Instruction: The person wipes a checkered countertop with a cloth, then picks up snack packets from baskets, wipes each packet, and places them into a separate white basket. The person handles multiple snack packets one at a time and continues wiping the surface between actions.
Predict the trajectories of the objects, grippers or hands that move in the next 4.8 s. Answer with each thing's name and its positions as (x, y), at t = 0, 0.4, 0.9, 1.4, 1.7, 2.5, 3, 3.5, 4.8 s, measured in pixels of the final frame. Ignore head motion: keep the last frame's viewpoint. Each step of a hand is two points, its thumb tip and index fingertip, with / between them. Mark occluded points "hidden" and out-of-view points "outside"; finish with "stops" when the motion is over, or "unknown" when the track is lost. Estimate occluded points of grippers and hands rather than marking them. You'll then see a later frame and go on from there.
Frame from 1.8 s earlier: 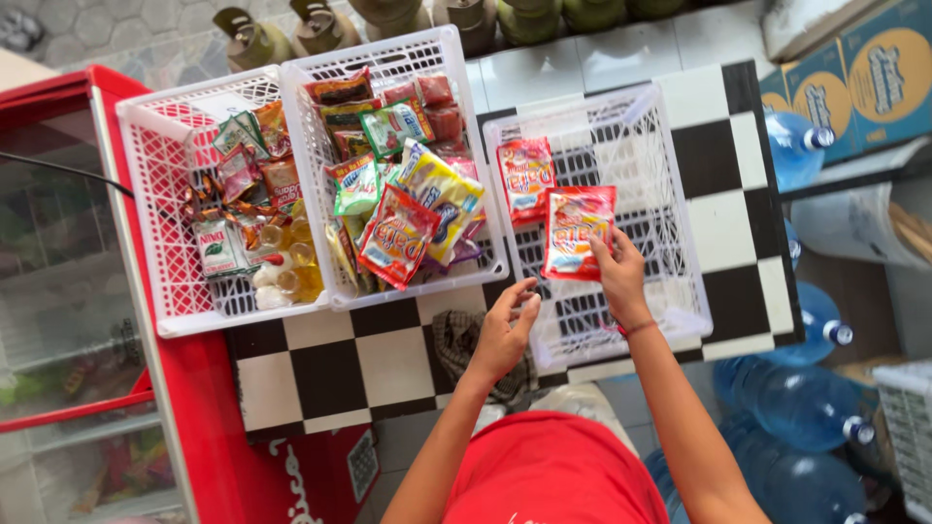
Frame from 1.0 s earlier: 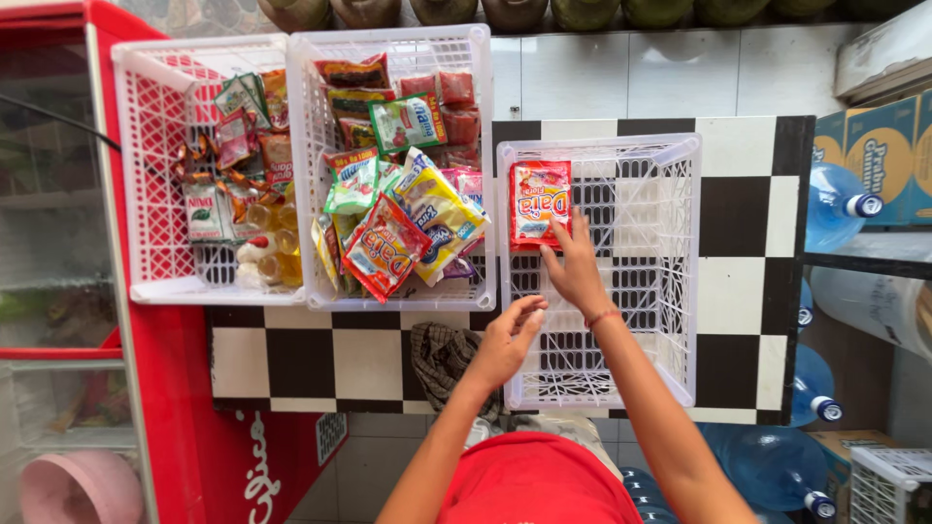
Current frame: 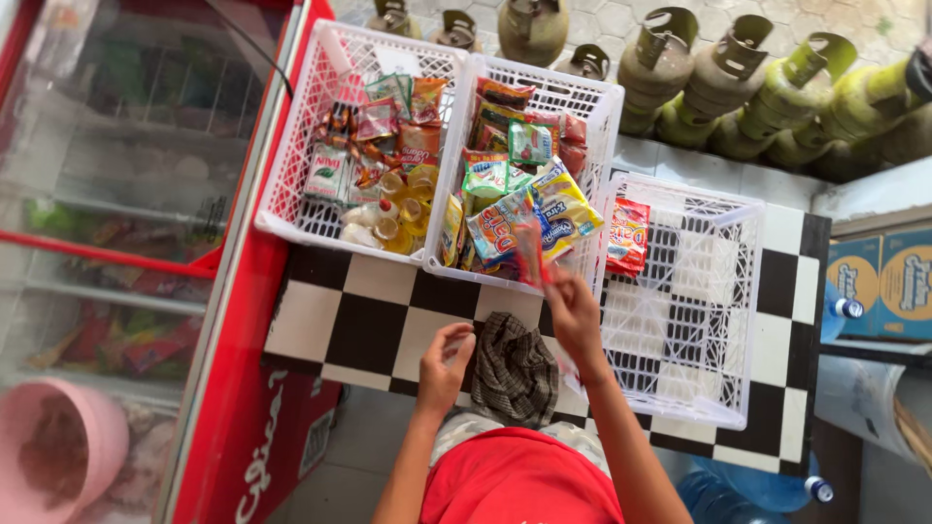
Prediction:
red Daia packet: (530, 256) (478, 383) (417, 361) (443, 339) (492, 341) (478, 314) (480, 320) (489, 334) (480, 340)
gray checked cloth: (513, 371) (513, 371) (514, 356) (492, 357) (519, 331) (485, 366) (513, 348) (518, 352) (504, 363)
left hand: (474, 341)/(468, 324) (474, 375)/(484, 343) (395, 347)/(423, 334) (434, 329)/(469, 322) (489, 344)/(523, 341) (455, 312)/(498, 306) (464, 331)/(496, 319) (491, 347)/(524, 351) (467, 344)/(509, 344)
right hand: (548, 285)/(549, 278) (525, 348)/(521, 345) (496, 382)/(495, 344) (504, 382)/(505, 341) (513, 339)/(526, 295) (491, 392)/(485, 350) (509, 373)/(507, 348) (508, 361)/(521, 328) (502, 385)/(510, 349)

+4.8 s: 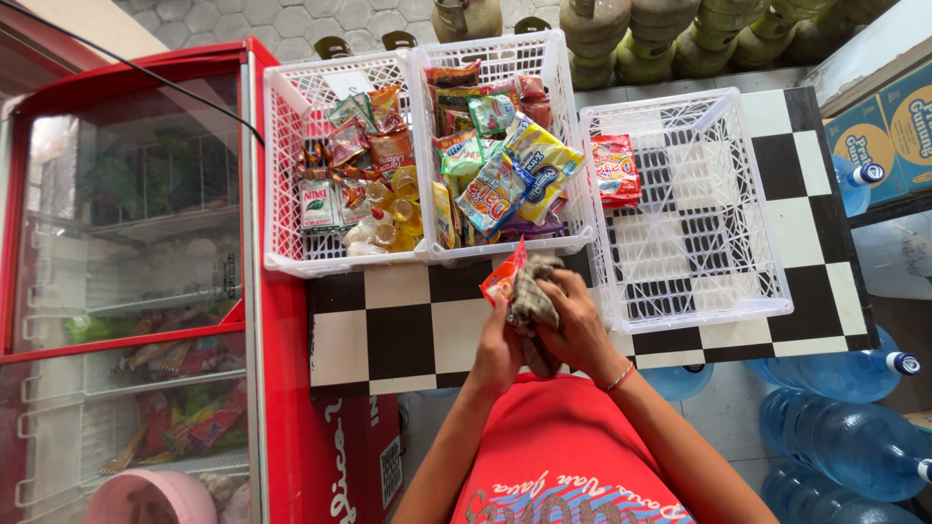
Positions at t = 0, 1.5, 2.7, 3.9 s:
red Daia packet: (504, 281) (505, 295) (497, 278) (527, 273)
gray checked cloth: (534, 303) (534, 333) (528, 270) (553, 264)
left hand: (494, 297)/(534, 287) (490, 262)/(486, 264) (477, 312)/(511, 260) (547, 303)/(531, 252)
right hand: (538, 324)/(535, 283) (530, 324)/(524, 300) (526, 298)/(524, 260) (546, 280)/(543, 252)

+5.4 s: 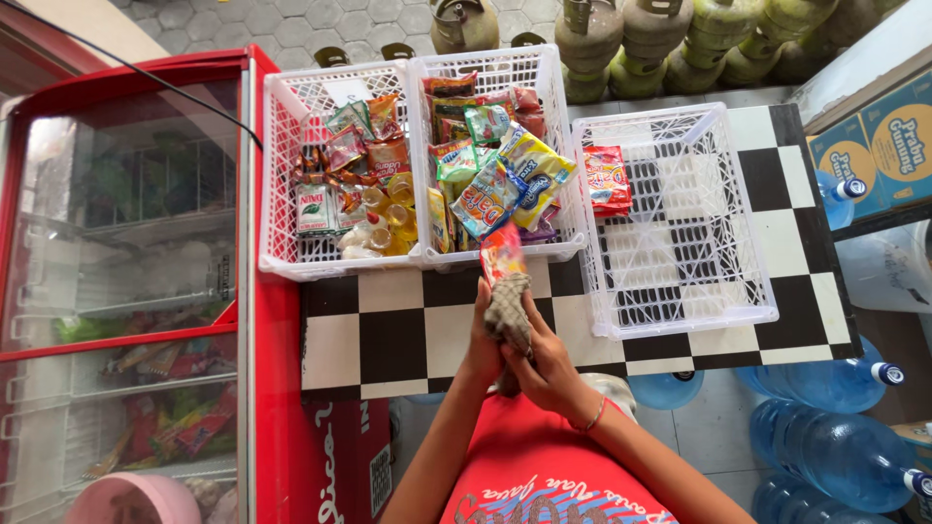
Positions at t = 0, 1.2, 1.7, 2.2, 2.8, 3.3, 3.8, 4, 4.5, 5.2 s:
red Daia packet: (502, 259) (522, 277) (529, 320) (507, 278) (490, 270) (523, 275) (552, 281) (524, 262) (511, 256) (516, 317)
gray checked cloth: (508, 313) (550, 318) (581, 329) (578, 299) (525, 299) (539, 297) (568, 286) (548, 276) (537, 294) (587, 307)
left hand: (479, 284)/(524, 270) (484, 324)/(508, 263) (511, 293)/(519, 276) (494, 281)/(511, 261) (490, 297)/(517, 274) (538, 318)/(518, 257) (570, 322)/(548, 257) (554, 309)/(557, 271) (481, 292)/(512, 239) (494, 286)/(515, 282)
right hand: (513, 337)/(509, 303) (534, 325)/(525, 313) (552, 325)/(548, 314) (609, 294)/(584, 279) (522, 325)/(515, 287) (530, 320)/(519, 295) (553, 317)/(541, 291) (552, 308)/(543, 282) (527, 341)/(521, 304) (578, 300)/(570, 279)

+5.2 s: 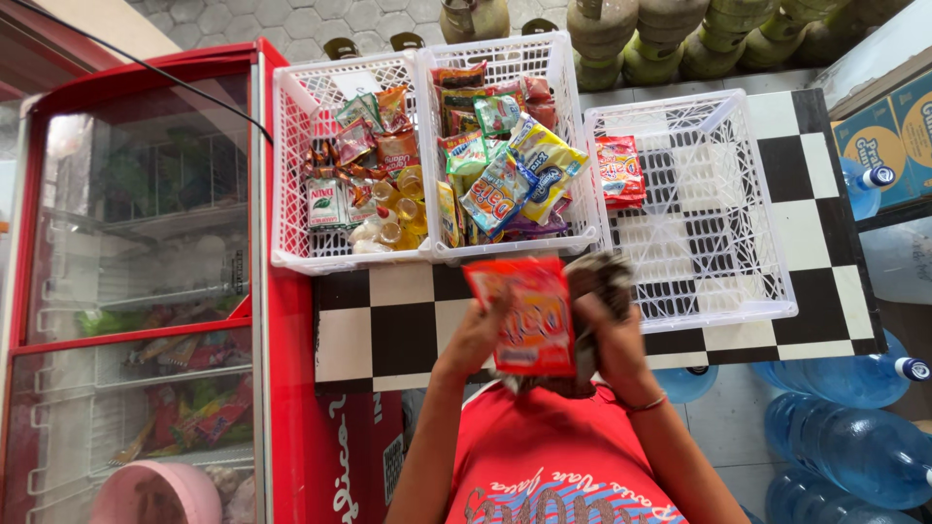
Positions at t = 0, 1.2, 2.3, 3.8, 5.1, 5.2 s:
red Daia packet: (524, 316) (488, 269) (628, 288) (624, 173) stops
blue Daia packet: (497, 194) (497, 194) (497, 194) (497, 194) (535, 334) (535, 338)
gray checked cloth: (597, 306) (524, 313) (538, 290) stops
left hand: (502, 285)/(523, 281) (470, 272)/(518, 259) (586, 271)/(616, 270) (659, 218)/(635, 211) (517, 327)/(511, 302) (514, 329)/(522, 314)
right hand: (587, 300)/(579, 278) (539, 332)/(528, 296) (646, 320)/(625, 304) (629, 204)/(636, 186) (554, 302)/(546, 299) (556, 291)/(544, 294)

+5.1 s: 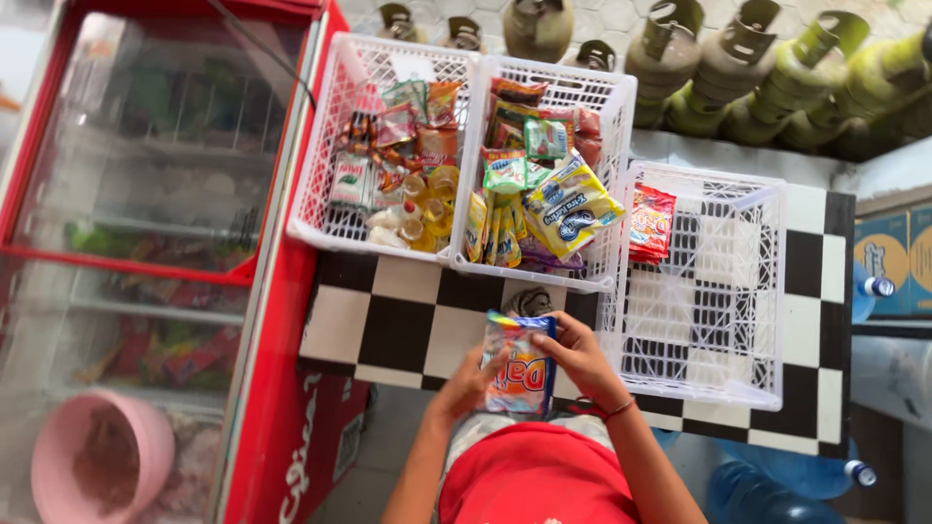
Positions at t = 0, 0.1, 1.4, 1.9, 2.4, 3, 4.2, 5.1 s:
blue Daia packet: (518, 364) (517, 367) (497, 270) (493, 281) (499, 279) (521, 292) (540, 343) (521, 337)
gray checked cloth: (529, 303) (529, 303) (500, 327) (506, 324) (505, 327) (542, 306) (588, 346) (590, 337)
left hand: (503, 355)/(504, 325) (500, 354)/(511, 338) (468, 295)/(522, 293) (461, 307)/(514, 295) (472, 309)/(526, 298) (502, 329)/(539, 303) (503, 309)/(532, 288) (500, 305)/(532, 287)
right hand: (546, 336)/(539, 330) (550, 325)/(537, 323) (485, 365)/(500, 319) (499, 362)/(502, 327) (503, 363)/(502, 328) (533, 331)/(535, 295) (560, 346)/(567, 320) (602, 333)/(602, 312)

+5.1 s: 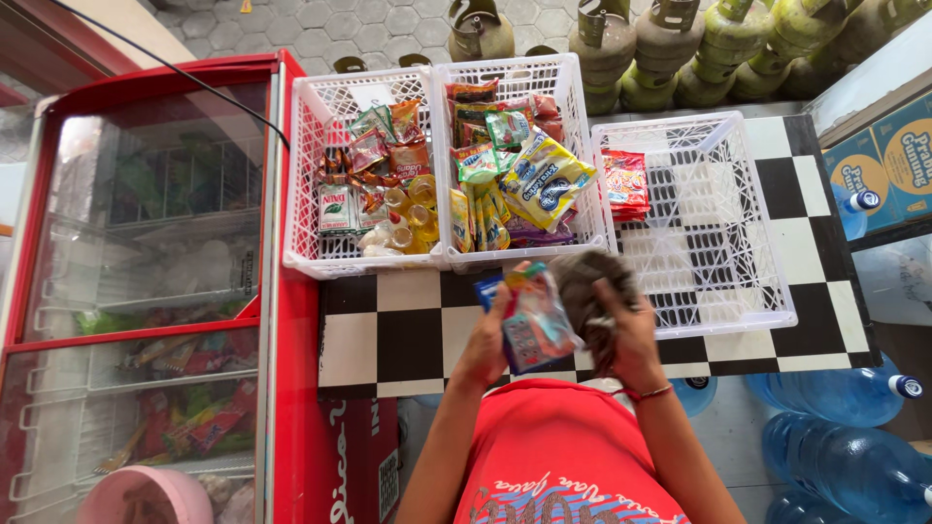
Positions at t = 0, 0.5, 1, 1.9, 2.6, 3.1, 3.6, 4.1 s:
blue Daia packet: (530, 314) (519, 306) (518, 300) (528, 300) (570, 305) (530, 341) (492, 266) (491, 270)
gray checked cloth: (594, 297) (545, 277) (542, 275) (551, 294) (577, 353) (596, 306) (522, 287) (515, 298)
left hand: (501, 285)/(526, 264) (517, 297)/(546, 283) (510, 292)/(542, 279) (528, 304)/(544, 277) (569, 330)/(558, 275) (533, 328)/(518, 324) (500, 288)/(522, 267) (496, 300)/(519, 283)
right hand: (603, 287)/(597, 270) (539, 312)/(538, 280) (539, 311)/(531, 284) (553, 308)/(544, 289) (590, 307)/(567, 291) (597, 296)/(598, 277) (523, 329)/(523, 294) (519, 340)/(513, 302)

